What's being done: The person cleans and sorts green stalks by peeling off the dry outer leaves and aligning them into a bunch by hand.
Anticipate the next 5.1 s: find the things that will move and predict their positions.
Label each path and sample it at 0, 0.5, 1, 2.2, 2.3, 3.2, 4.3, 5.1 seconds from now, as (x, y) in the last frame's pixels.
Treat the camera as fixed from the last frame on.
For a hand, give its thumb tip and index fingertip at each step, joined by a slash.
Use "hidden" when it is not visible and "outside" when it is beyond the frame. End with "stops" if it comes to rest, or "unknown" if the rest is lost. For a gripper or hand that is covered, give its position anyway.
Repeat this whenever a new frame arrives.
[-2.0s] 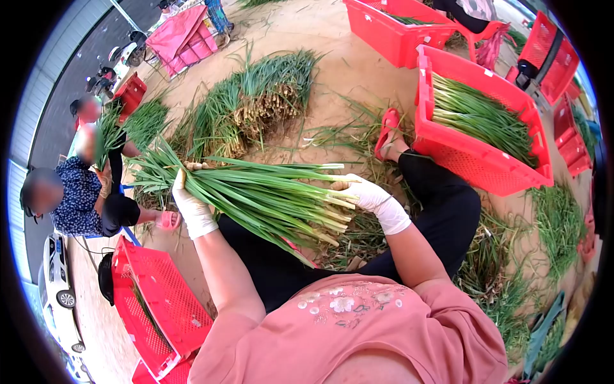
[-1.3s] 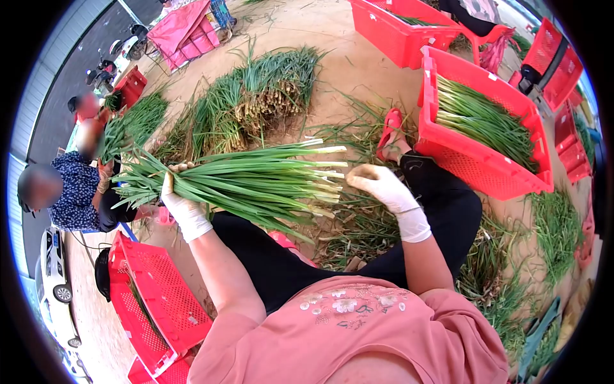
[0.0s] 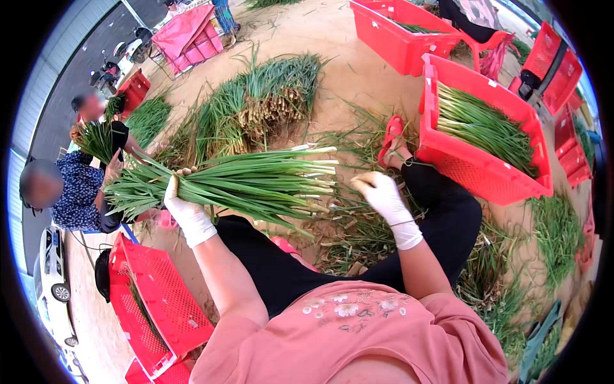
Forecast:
bunch of green stalks: (228, 182) (233, 182) (236, 188) (274, 154) (278, 151) (239, 168) (249, 173) (257, 175)
left hand: (172, 176)/(179, 174) (189, 170)/(193, 165) (188, 171)/(192, 167) unknown
right hand: (360, 182)/(361, 178) (326, 191)/(323, 191) (382, 190)/(378, 190) unknown

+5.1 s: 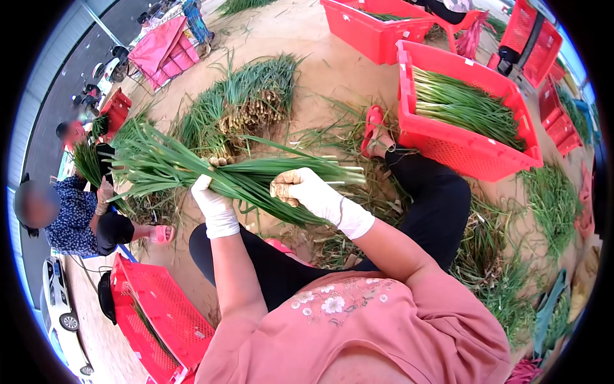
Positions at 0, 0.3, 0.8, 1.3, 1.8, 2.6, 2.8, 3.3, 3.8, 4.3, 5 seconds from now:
bunch of green stalks: (238, 180) (221, 180) (224, 174) (223, 176) (228, 176) (228, 181) (228, 183) (226, 186) (212, 190) (215, 191) (217, 188)
left hand: (210, 170)/(207, 162) (207, 172)/(207, 162) (169, 178)/(172, 174) (172, 178)/(176, 171) (174, 178)/(180, 171) (165, 185)/(173, 179) (172, 180)/(178, 178) (174, 182)/(177, 180) (161, 193)/(162, 188) (170, 190)/(175, 185) (160, 190)/(164, 187)
right hand: (276, 189)/(272, 193) (440, 152)/(431, 166) (322, 184)/(324, 177) (332, 211)/(332, 211) (326, 182)/(326, 181) (317, 173)/(318, 164) (305, 181)/(305, 170) (312, 197)/(307, 185) (356, 187)/(357, 183) (297, 187)/(300, 186) (326, 178)/(317, 180)

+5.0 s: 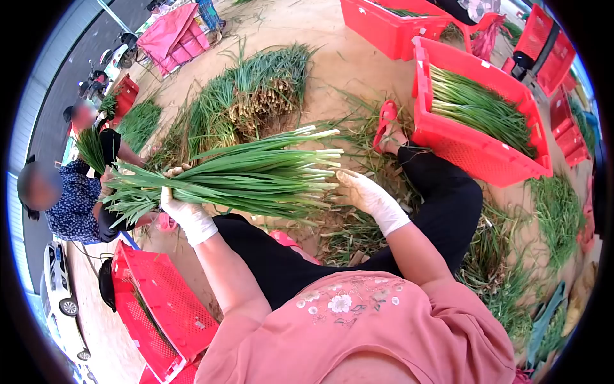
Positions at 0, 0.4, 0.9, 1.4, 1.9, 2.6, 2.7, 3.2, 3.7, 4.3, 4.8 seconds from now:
bunch of green stalks: (225, 178) (223, 176) (220, 177) (220, 177) (214, 176) (213, 175) (210, 174) (210, 176) (213, 175) stops
left hand: (165, 178)/(169, 175) (163, 180)/(170, 173) (161, 183)/(166, 176) (167, 180)/(171, 172) (172, 179)/(168, 173) (172, 179)/(171, 171) (172, 180)/(166, 175) (175, 183)/(163, 177) (185, 180)/(170, 173) stops
right hand: (341, 173)/(330, 174) (333, 180)/(322, 182) (372, 169)/(370, 179) (313, 190)/(307, 189) (328, 185)/(326, 183) (367, 186)/(369, 182) (384, 186)/(392, 182) (351, 195)/(354, 190) (310, 187)/(311, 180) (316, 184)/(317, 178) (337, 185)/(340, 183)

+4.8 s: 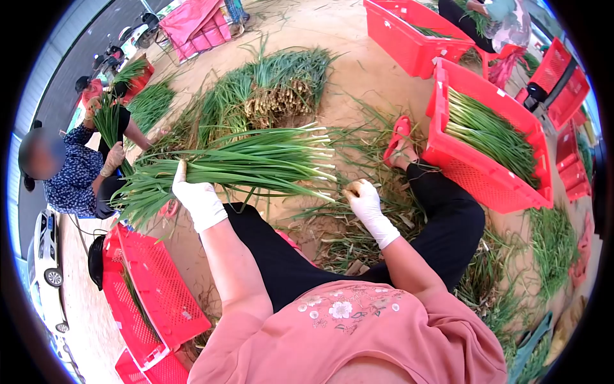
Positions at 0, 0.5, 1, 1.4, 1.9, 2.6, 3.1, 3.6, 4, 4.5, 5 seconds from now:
bunch of green stalks: (228, 166) (228, 168) (226, 170) (226, 172) (229, 171) (224, 175) (225, 176) (223, 178) (219, 181) (228, 145) (353, 131)
left hand: (198, 166)/(182, 156) (198, 170)/(181, 158) (198, 171)/(183, 160) (196, 175)/(180, 163) (199, 172)/(183, 161) (198, 172)/(185, 162) (198, 173)/(186, 161) (201, 173)/(189, 161) (201, 175)/(190, 163) (222, 131)/(216, 122) (383, 106)/(359, 88)
right hand: (347, 193)/(351, 191) (323, 197)/(323, 185) (321, 203)/(321, 196) (330, 205)/(322, 195) (334, 180)/(322, 180) (354, 185)/(355, 183) (313, 204)/(317, 191) (325, 201)/(325, 198) (338, 187)/(338, 187) (326, 193)/(335, 142) (347, 148)/(333, 142)

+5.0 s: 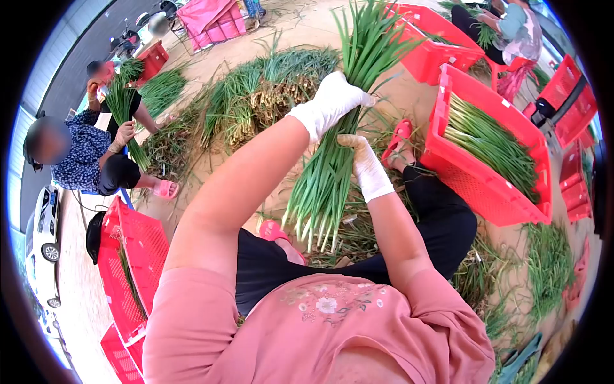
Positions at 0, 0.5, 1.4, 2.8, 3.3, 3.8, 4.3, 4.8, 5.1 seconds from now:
bunch of green stalks: (343, 125) (279, 123) (236, 149) (227, 161) (223, 150) (221, 147) (227, 158) stops
left hand: (373, 103)/(354, 85) (271, 84)/(273, 83) (203, 117)/(205, 118) (190, 138)/(194, 139) (206, 135)/(209, 134) (216, 133)/(217, 132) (208, 153)/(202, 141) (211, 155)/(207, 143) (211, 159)/(205, 144)
right hand: (336, 140)/(324, 134) (337, 131)/(334, 123) (386, 161)/(388, 161) (338, 152)/(337, 154) (268, 173)/(273, 161) (266, 131)/(262, 130) (326, 192)/(325, 181) (319, 170)/(322, 159) (314, 181)/(312, 175)

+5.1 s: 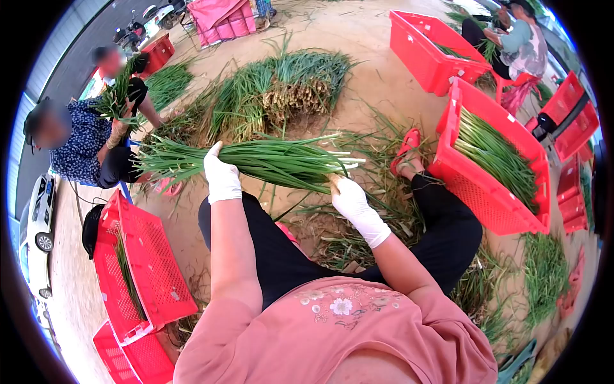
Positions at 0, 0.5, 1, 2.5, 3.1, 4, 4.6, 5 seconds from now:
bunch of green stalks: (248, 159) (248, 163) (248, 164) (237, 156) (258, 155) (265, 154) (257, 159) (256, 158)
left hand: (227, 157)/(221, 141) (221, 150)/(224, 140) (224, 156)/(217, 142) (209, 163)/(196, 147) (206, 152)/(207, 146) (204, 142)/(214, 142) (198, 141)/(207, 142) (196, 145)/(204, 144)
right hand: (333, 185)/(330, 180) (321, 189)/(317, 185) (316, 202)/(310, 194) (382, 212)/(389, 209) (360, 164)/(357, 165) (387, 164)/(387, 164) (378, 162)/(373, 161) (355, 177)/(352, 172)

